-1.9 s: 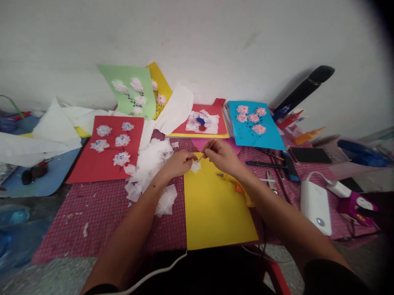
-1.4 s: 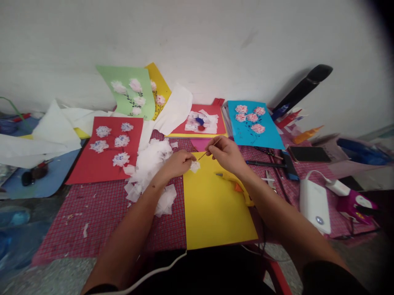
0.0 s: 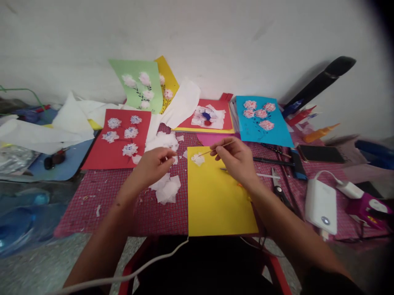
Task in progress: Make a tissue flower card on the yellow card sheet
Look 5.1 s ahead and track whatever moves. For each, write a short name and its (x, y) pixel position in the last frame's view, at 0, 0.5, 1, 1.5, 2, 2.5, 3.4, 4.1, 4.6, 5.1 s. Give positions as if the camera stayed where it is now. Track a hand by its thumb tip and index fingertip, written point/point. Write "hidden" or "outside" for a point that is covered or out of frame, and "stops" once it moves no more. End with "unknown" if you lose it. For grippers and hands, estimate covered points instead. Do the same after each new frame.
metal tweezers: (216, 148) (194, 173) (203, 164) (213, 172) (216, 172) (215, 173) (213, 125) (203, 124) (197, 133) (197, 132)
small white tissue square: hidden (178, 179) (183, 181) (185, 180) (189, 174) (190, 176) (197, 145) (198, 142) (198, 151) (198, 151)
left hand: (174, 159)/(176, 157) (166, 179)/(170, 176) (176, 178)/(181, 167) (182, 179)/(179, 184) (187, 176)/(183, 175) (192, 180)/(193, 171) (200, 146)/(196, 143) (199, 146)/(197, 145) (197, 150)/(196, 153) (197, 148)/(196, 153)
right hand: (215, 148)/(215, 147) (189, 176)/(187, 176) (203, 162)/(204, 162) (213, 171)/(214, 171) (216, 172)/(217, 170) (215, 173)/(216, 171) (206, 124)/(212, 125) (198, 122)/(205, 128) (195, 132)/(201, 136) (193, 132)/(200, 136)

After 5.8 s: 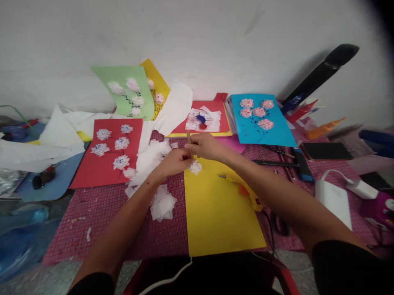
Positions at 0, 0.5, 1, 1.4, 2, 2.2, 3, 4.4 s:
metal tweezers: (190, 146) (191, 145) (195, 141) (200, 143) (200, 148) (199, 151) (209, 145) (175, 190)
left hand: (191, 161)/(191, 164) (190, 162)/(191, 165) (190, 162)/(191, 165) (189, 162)/(196, 159) (189, 162)/(197, 160) (189, 162)/(197, 160) (184, 156)/(192, 152) (152, 191)/(159, 186)
right hand: (187, 146)/(195, 150) (188, 145)/(197, 150) (191, 139)/(200, 145) (196, 141)/(201, 148) (196, 144)/(202, 151) (195, 146)/(202, 153) (204, 144)/(209, 152) (171, 192)/(165, 194)

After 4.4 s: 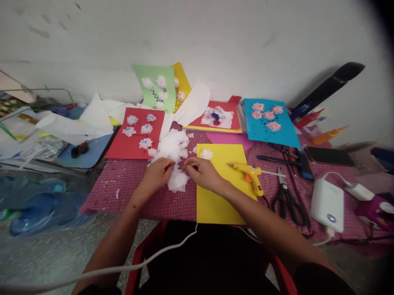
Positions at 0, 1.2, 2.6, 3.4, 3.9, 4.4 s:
metal tweezers: (191, 166) (227, 182) (251, 155) (243, 151) (241, 156) (239, 159)
small white tissue square: hidden (206, 183) (233, 155) (225, 154) (223, 158) (220, 161)
left hand: (171, 167)/(176, 165) (206, 184)/(203, 189) (208, 160)/(217, 153) (208, 159)/(215, 157) (205, 159)/(210, 154) (209, 158)/(209, 161)
right hand: (188, 167)/(184, 168) (227, 181)/(223, 183) (255, 154)/(251, 155) (239, 151)/(237, 151) (239, 155)/(236, 156) (237, 159)/(234, 159)

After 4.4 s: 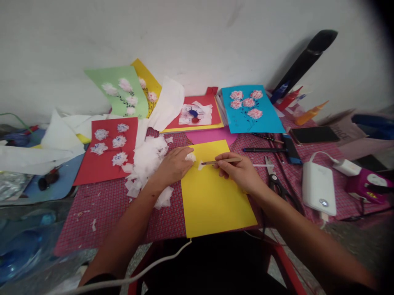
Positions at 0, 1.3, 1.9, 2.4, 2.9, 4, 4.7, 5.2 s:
metal tweezers: (220, 161) (218, 166) (214, 168) (213, 168) (211, 180) (209, 178) (208, 178) (206, 175)
small white tissue square: (201, 166) (198, 170) (194, 169) (193, 167) (191, 177) (193, 171) (191, 169) (190, 166)
left hand: (190, 164)/(192, 166) (190, 162)/(192, 164) (189, 160)/(191, 161) (188, 160)/(191, 160) (175, 155)/(182, 152) (187, 167)/(188, 165) (188, 161)/(189, 162) (188, 159)/(188, 161)
right hand: (217, 162)/(216, 161) (214, 166)/(214, 165) (208, 170)/(207, 168) (208, 170)/(207, 167) (205, 182)/(203, 180) (206, 182)/(203, 181) (206, 181)/(201, 177) (202, 178)/(197, 174)

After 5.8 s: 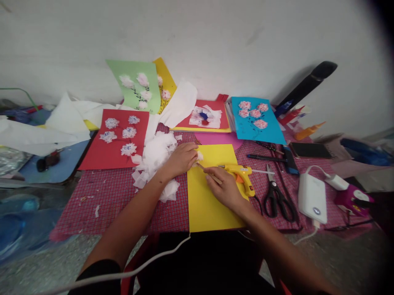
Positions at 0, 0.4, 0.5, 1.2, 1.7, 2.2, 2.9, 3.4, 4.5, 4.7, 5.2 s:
metal tweezers: (210, 174) (211, 177) (208, 173) (203, 191) stops
yellow hot glue gun: (241, 172) (241, 172) (241, 172) (241, 172) (241, 172) (235, 170) (225, 167) (214, 163) (216, 162) (216, 162) (229, 158)
right hand: (208, 176)/(203, 172) (208, 179)/(203, 173) (208, 178)/(202, 173) (230, 200)/(220, 185) (242, 182)/(247, 182) unknown

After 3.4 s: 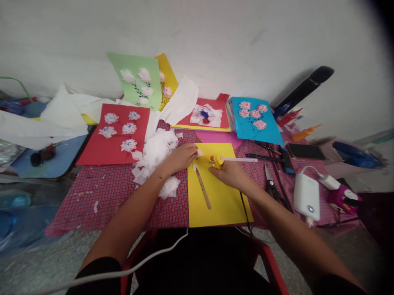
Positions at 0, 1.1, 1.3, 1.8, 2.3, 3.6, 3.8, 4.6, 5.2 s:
yellow hot glue gun: (215, 161) (217, 160) (217, 160) (230, 157) (230, 161) (241, 159) (239, 158) (239, 162) (239, 162)
right hand: (211, 168)/(211, 167) (212, 166)/(213, 167) (212, 166)/(213, 167) (221, 165)/(224, 168) (226, 163)/(229, 174) (237, 168)/(240, 171) (235, 166)/(240, 173) (208, 191)/(201, 189) (209, 182)/(205, 183)

